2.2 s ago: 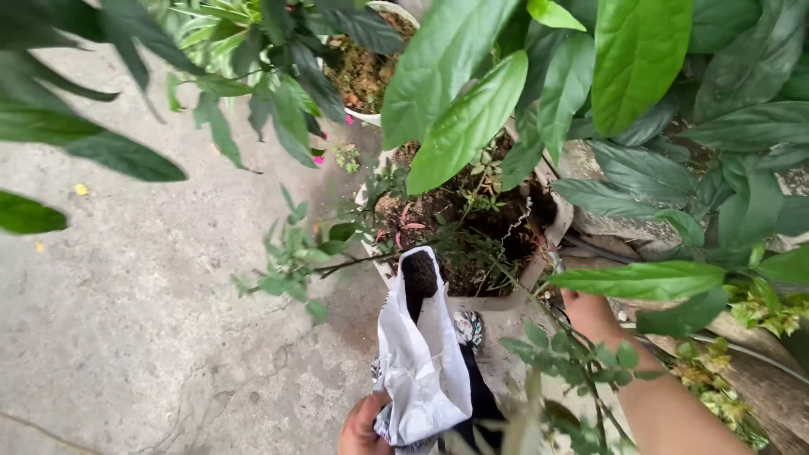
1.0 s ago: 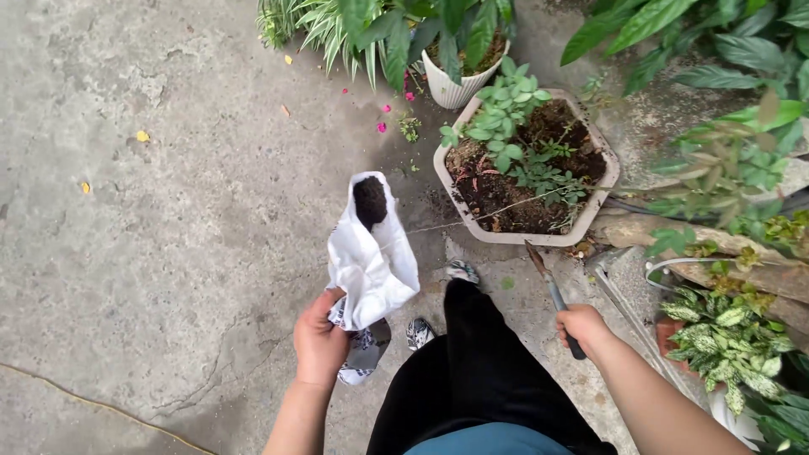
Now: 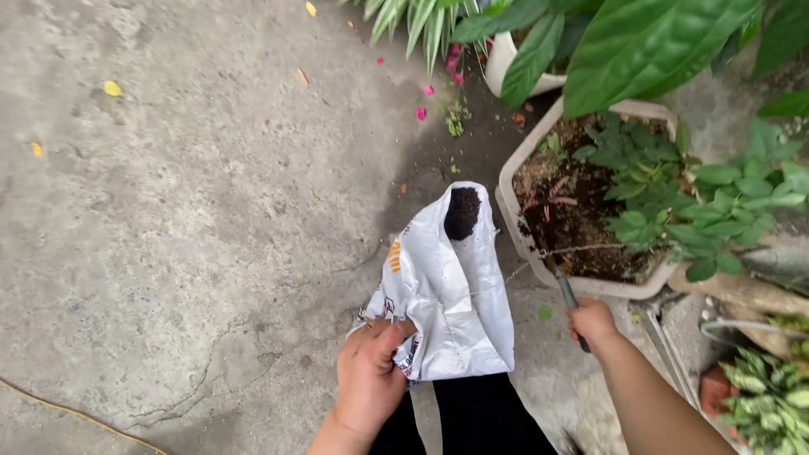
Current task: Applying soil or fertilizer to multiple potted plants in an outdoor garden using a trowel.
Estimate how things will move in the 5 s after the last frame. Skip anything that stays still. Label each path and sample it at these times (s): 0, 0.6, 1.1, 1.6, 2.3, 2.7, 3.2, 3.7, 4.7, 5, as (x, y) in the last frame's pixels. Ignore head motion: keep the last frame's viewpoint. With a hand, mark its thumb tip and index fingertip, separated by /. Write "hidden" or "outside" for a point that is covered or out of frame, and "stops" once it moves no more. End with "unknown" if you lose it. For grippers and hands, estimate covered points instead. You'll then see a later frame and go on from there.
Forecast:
white printed sack of soil: (442, 297) (430, 289) (437, 282) (444, 286) (439, 286) (448, 291) (453, 287) (461, 288) (496, 274) (491, 276)
rusty garden trowel with grey and black handle: (565, 287) (591, 269) (592, 240) (585, 239) (602, 264) (613, 262) (573, 297) (597, 284) (583, 231) (588, 215)
left hand: (403, 350)/(413, 329) (393, 340)/(399, 320) (408, 336)/(414, 316) (414, 338)/(422, 319) (408, 340)/(417, 318) (417, 343)/(424, 321) (422, 339)/(433, 318) (427, 343)/(439, 320) (480, 314)/(490, 298) (479, 315)/(491, 298)
right hand: (567, 316)/(567, 315) (584, 291)/(583, 293) (586, 268)/(590, 262) (574, 257)/(577, 263) (591, 286)/(590, 286) (601, 288)/(605, 282) (568, 324)/(575, 308) (597, 310)/(604, 302) (570, 255)/(575, 253) (577, 234)/(579, 239)

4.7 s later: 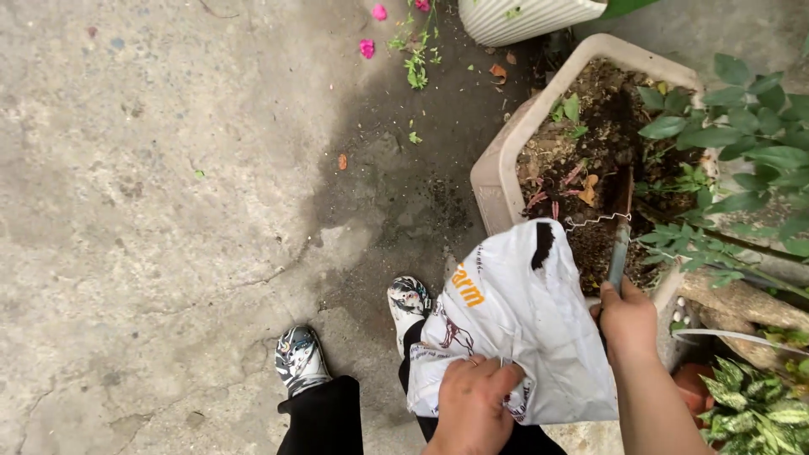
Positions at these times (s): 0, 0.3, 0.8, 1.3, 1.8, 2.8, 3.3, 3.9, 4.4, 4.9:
white printed sack of soil: (518, 329) (506, 328) (523, 307) stops
rusty garden trowel with grey and black handle: (621, 246) (627, 223) (611, 227) (616, 308) (625, 301) (617, 311) (635, 323) (640, 326) (617, 287) (615, 284)
left hand: (495, 400)/(513, 376) (489, 398)/(511, 370) (501, 378)/(519, 357) (505, 373)/(524, 353) stops
right hand: (602, 282)/(604, 276) (611, 251)/(608, 256) (597, 258)/(598, 246) (606, 357)/(619, 336) (621, 344)/(631, 330) (618, 366)/(619, 352) (630, 361)/(624, 360) (641, 394)/(644, 377) (629, 353)/(626, 330) (638, 348)/(634, 322)

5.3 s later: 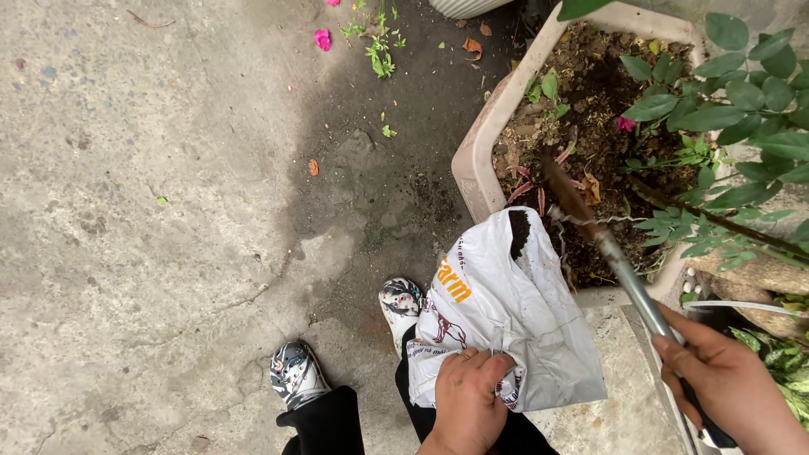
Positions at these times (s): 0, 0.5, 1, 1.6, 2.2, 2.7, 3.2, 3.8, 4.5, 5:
rusty garden trowel with grey and black handle: (621, 268) (604, 248) (626, 225) (605, 242) (580, 233) (612, 226) (604, 218) (634, 210) (596, 219) (614, 221)
left hand: (494, 389)/(508, 370) (494, 387)/(512, 365) (492, 392)/(507, 368) (492, 385)/(508, 360) (489, 386)/(505, 362) (496, 388)/(513, 364) (499, 379)/(515, 356) (498, 376)/(514, 354) (500, 377)/(515, 354) (503, 371)/(516, 351)
right hand: (659, 350)/(647, 317) (618, 306)/(623, 277) (637, 275)/(626, 258) (629, 305)/(628, 270) (593, 275)/(579, 264) (614, 279)/(610, 262) (601, 264)/(600, 248) (634, 263)/(642, 239) (589, 271)/(603, 244) (616, 261)/(604, 262)

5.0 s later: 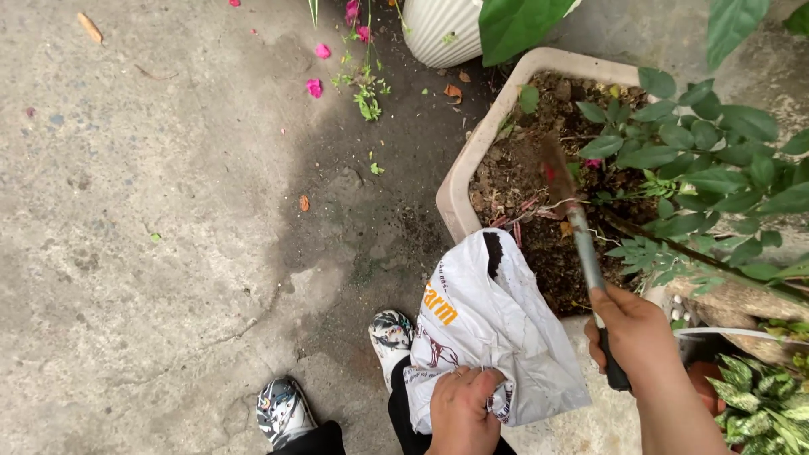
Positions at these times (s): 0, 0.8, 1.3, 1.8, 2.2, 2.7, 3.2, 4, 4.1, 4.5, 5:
white printed sack of soil: (493, 335) (495, 334) (496, 331) (493, 330) (493, 333) (495, 333) (488, 333) (485, 329) (483, 325) stops
rusty garden trowel with grey and black handle: (585, 249) (595, 292) (609, 323) (604, 383) (603, 351) (568, 266) (543, 272) (589, 199) (560, 204) (589, 325) (588, 387)
right hand: (589, 288)/(579, 288) (588, 343)/(592, 331) (603, 375)/(596, 380) (612, 444)/(613, 432) (618, 425)/(621, 413) (581, 317)/(569, 316) (577, 317)/(562, 323) (580, 250)/(574, 252) (568, 257)/(572, 249) (584, 367)/(588, 363) (593, 447)/(595, 440)

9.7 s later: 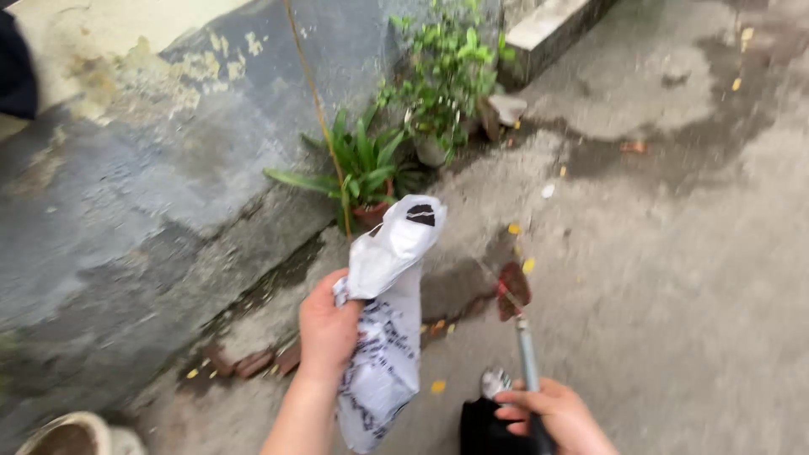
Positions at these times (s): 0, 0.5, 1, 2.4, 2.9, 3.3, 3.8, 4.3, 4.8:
white printed sack of soil: (383, 316) (378, 106) (359, 67) (391, 59) (391, 55) (389, 60) (391, 75) (377, 39) (364, 39)
rusty garden trowel with grey and black handle: (526, 351) (436, 178) (381, 132) (402, 82) (402, 72) (403, 83) (421, 109) (409, 47) (393, 17)
left hand: (361, 294)/(363, 276) (359, 87)/(356, 79) (351, 32)/(351, 28) (395, 39)/(395, 44) (394, 39)/(395, 42) (390, 39)/(390, 43) (380, 40)/(379, 43) (365, 43)/(366, 36) (338, 56)/(340, 43)
right hand: (526, 384)/(517, 383) (430, 196)/(428, 185) (363, 124)/(366, 127) (393, 76)/(395, 80) (393, 66)/(393, 71) (391, 77)/(393, 82) (408, 111)/(409, 118) (407, 33)/(398, 57) (384, 25)/(383, 29)

